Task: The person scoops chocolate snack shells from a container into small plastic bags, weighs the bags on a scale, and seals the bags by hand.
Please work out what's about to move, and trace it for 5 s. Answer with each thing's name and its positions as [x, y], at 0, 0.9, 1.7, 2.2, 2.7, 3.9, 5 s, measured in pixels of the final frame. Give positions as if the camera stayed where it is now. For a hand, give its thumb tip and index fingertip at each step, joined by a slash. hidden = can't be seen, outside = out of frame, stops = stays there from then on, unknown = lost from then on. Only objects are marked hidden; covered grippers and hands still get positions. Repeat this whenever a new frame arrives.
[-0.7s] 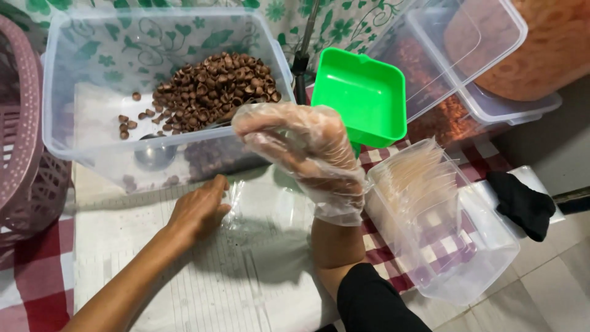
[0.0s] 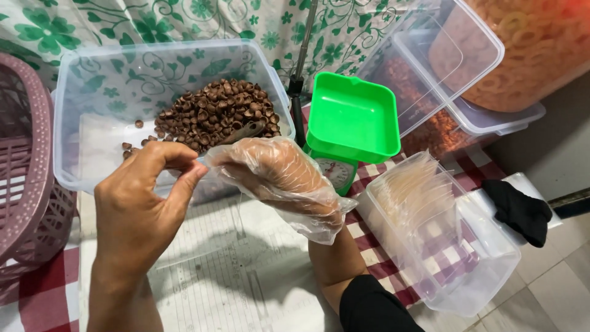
small clear plastic bag: [205, 175] [196, 166] [203, 166] [145, 126] [140, 160] [137, 163] [131, 170]
left hand: [203, 167]/[194, 163] [253, 198]/[202, 132] [258, 220]/[203, 133] [223, 198]/[198, 174] [182, 192]/[184, 185] [187, 201]/[185, 187] [179, 201]/[181, 190]
right hand: [221, 167]/[212, 161] [215, 160]/[207, 163] [215, 182]/[206, 157] [286, 178]/[245, 124] [212, 199]/[185, 178] [197, 202]/[194, 177] [193, 201]/[178, 162]

